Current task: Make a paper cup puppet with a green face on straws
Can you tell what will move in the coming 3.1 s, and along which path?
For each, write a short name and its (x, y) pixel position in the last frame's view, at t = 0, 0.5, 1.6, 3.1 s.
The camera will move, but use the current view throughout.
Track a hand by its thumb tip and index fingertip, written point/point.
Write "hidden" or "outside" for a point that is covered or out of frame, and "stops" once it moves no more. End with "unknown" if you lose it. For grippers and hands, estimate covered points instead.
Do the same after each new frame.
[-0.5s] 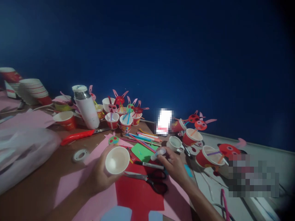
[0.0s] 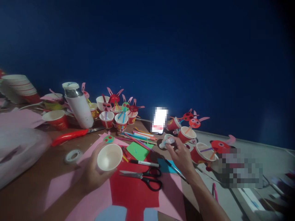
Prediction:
red paper cup with white inside: (110, 158) (110, 159) (113, 163) (103, 151)
small clear glue bottle: (165, 142) (162, 146) stops
left hand: (114, 165)/(104, 142) (114, 163)/(105, 142) (117, 170)/(109, 147) (107, 153)/(95, 136)
right hand: (167, 144)/(167, 140) (162, 148)/(163, 145) (148, 162)/(147, 159) (145, 169)/(142, 170)

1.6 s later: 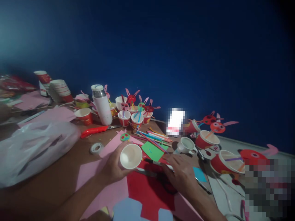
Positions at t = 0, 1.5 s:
red paper cup with white inside: (131, 158) (122, 146)
left hand: (134, 165)/(128, 142) (126, 148)/(116, 132)
right hand: (165, 162)/(163, 159) (160, 169)/(157, 170)

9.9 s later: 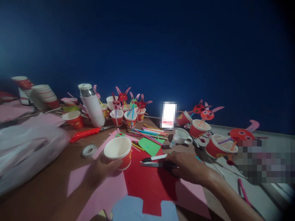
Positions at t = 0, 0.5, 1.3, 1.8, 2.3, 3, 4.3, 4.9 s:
red paper cup with white inside: (119, 153) (122, 152) (126, 152) (132, 158) (134, 158) (124, 152) (127, 154) (138, 160)
black-handled scissors: (161, 165) (166, 164) (152, 164) (151, 170) (152, 171) (156, 157) (157, 171) (149, 171)
right hand: (177, 169)/(169, 165) (178, 170)/(167, 167) (156, 173)/(152, 171) (157, 176)/(154, 179) (155, 178)/(154, 181) (158, 165)/(152, 159) (168, 182)/(155, 173) (160, 180)/(157, 184)

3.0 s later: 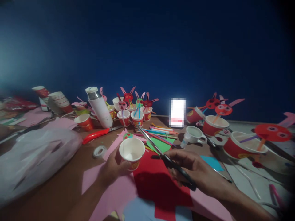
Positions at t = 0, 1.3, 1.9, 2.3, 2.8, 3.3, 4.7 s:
red paper cup with white inside: (132, 153) (134, 155) (147, 161) (149, 163) (149, 161) (146, 160) hidden
black-handled scissors: (165, 159) (168, 174) (159, 173) (160, 172) (160, 172) (159, 173) (147, 175)
left hand: (132, 160)/(129, 141) (136, 166)/(130, 142) (147, 172)/(146, 149) (148, 173)/(148, 151) (145, 169)/(143, 145) (137, 153)/(138, 142) unknown
right hand: (168, 168)/(161, 160) (180, 187)/(166, 176) (171, 183)/(168, 187) (172, 184)/(168, 182) (172, 184)/(169, 182) (167, 182)/(163, 180) (151, 185)/(143, 177)

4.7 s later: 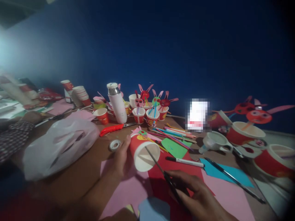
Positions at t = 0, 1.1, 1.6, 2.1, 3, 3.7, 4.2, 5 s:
red paper cup with white inside: hidden hidden (153, 159) (152, 152) (152, 153) (153, 156) stops
black-handled scissors: (165, 175) (173, 174) (172, 173) (168, 170) (166, 174) (166, 173) (166, 174) (167, 176)
right hand: (170, 187)/(161, 177) (186, 188)/(179, 181) (184, 189)/(177, 180) (177, 181)/(173, 176) (168, 181)/(160, 178) (176, 184)/(163, 170) unknown

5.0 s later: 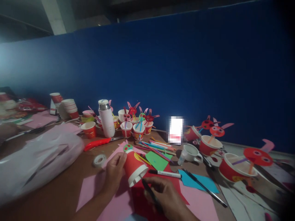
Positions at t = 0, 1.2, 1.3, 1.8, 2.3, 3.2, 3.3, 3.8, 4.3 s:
red paper cup with white inside: (135, 168) (143, 182) (143, 176) (143, 176) (124, 154) (123, 153) (126, 155) (132, 152) (132, 155)
black-handled scissors: (147, 187) (154, 197) (155, 198) (155, 192) (143, 185) (152, 178) (151, 181) (154, 172) (157, 171)
left hand: (127, 155)/(127, 162) (131, 172)/(133, 146) (131, 169)/(134, 146) (134, 166)/(137, 153) (114, 147)/(121, 143) (116, 153)/(123, 149) (118, 153)/(123, 151) (122, 161)/(126, 147) (124, 158)/(128, 147)

